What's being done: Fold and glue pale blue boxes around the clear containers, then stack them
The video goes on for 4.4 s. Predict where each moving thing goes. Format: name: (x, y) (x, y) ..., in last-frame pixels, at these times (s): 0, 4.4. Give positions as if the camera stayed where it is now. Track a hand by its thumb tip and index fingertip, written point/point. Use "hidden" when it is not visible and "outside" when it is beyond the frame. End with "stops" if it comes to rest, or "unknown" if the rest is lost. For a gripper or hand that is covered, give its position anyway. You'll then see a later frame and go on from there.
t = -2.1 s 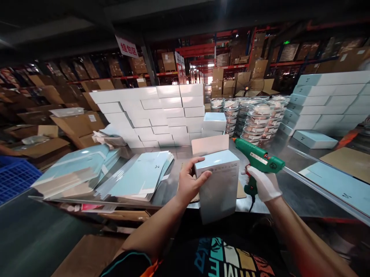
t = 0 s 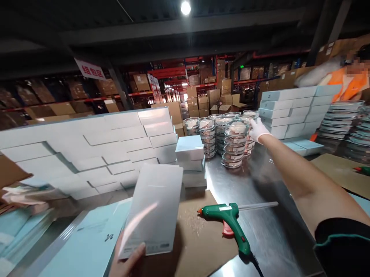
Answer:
pale blue box: (152, 209) (191, 257)
left hand: (143, 236)/(135, 222) (163, 262)/(167, 232)
right hand: (250, 133)/(249, 123) (206, 212)/(203, 202)

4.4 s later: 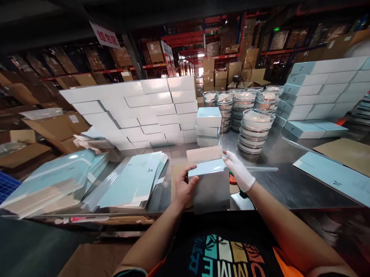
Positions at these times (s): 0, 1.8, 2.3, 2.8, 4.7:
green hot glue gun: (240, 189) (240, 189) (233, 172) (234, 173) hidden
pale blue box: (210, 184) hidden (210, 109) stops
pale blue box: (133, 179) (133, 179) (133, 179) (133, 179) (204, 178)
left hand: (196, 175)/(195, 167) (185, 207)/(184, 188) (185, 202)/(180, 188) (201, 204)/(197, 189) (199, 190)/(203, 180)

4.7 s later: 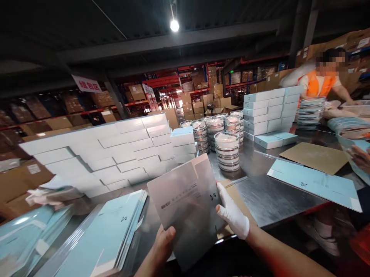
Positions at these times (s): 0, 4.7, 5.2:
pale blue box: (186, 208) (170, 213) (174, 204)
left hand: (172, 224)/(181, 210) (178, 231)/(181, 195) unknown
right hand: (217, 206)/(209, 179) (180, 239)/(174, 209) (229, 145)/(230, 140)

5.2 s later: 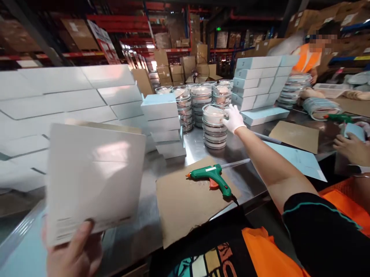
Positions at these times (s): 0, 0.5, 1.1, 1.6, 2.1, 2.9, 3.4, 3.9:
green hot glue gun: (212, 175) (212, 175) (212, 175) (212, 175) (212, 175) (212, 168) (214, 167) (219, 165)
pale blue box: (161, 189) (159, 178) (168, 187) (188, 187) (181, 206) (172, 197) (178, 202) (177, 197)
clear lidded container: (214, 114) (216, 110) (214, 161) (182, 181) hidden hidden hidden hidden
right hand: (221, 119)/(222, 113) (220, 107)/(219, 111) (214, 144)/(219, 150) (203, 191)/(204, 160) (196, 183)/(181, 171) (218, 181)/(215, 175) unknown

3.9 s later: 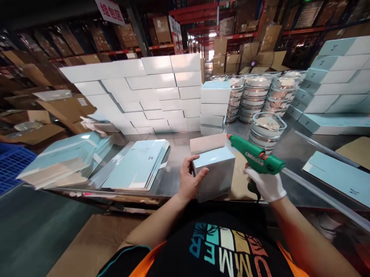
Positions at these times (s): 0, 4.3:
green hot glue gun: (258, 159) (247, 178)
pale blue box: (213, 169) (218, 78)
pale blue box: (138, 164) (203, 175)
left hand: (207, 167)/(198, 157) (196, 183)/(187, 168)
right hand: (245, 163)/(245, 165) (225, 166)/(228, 146)

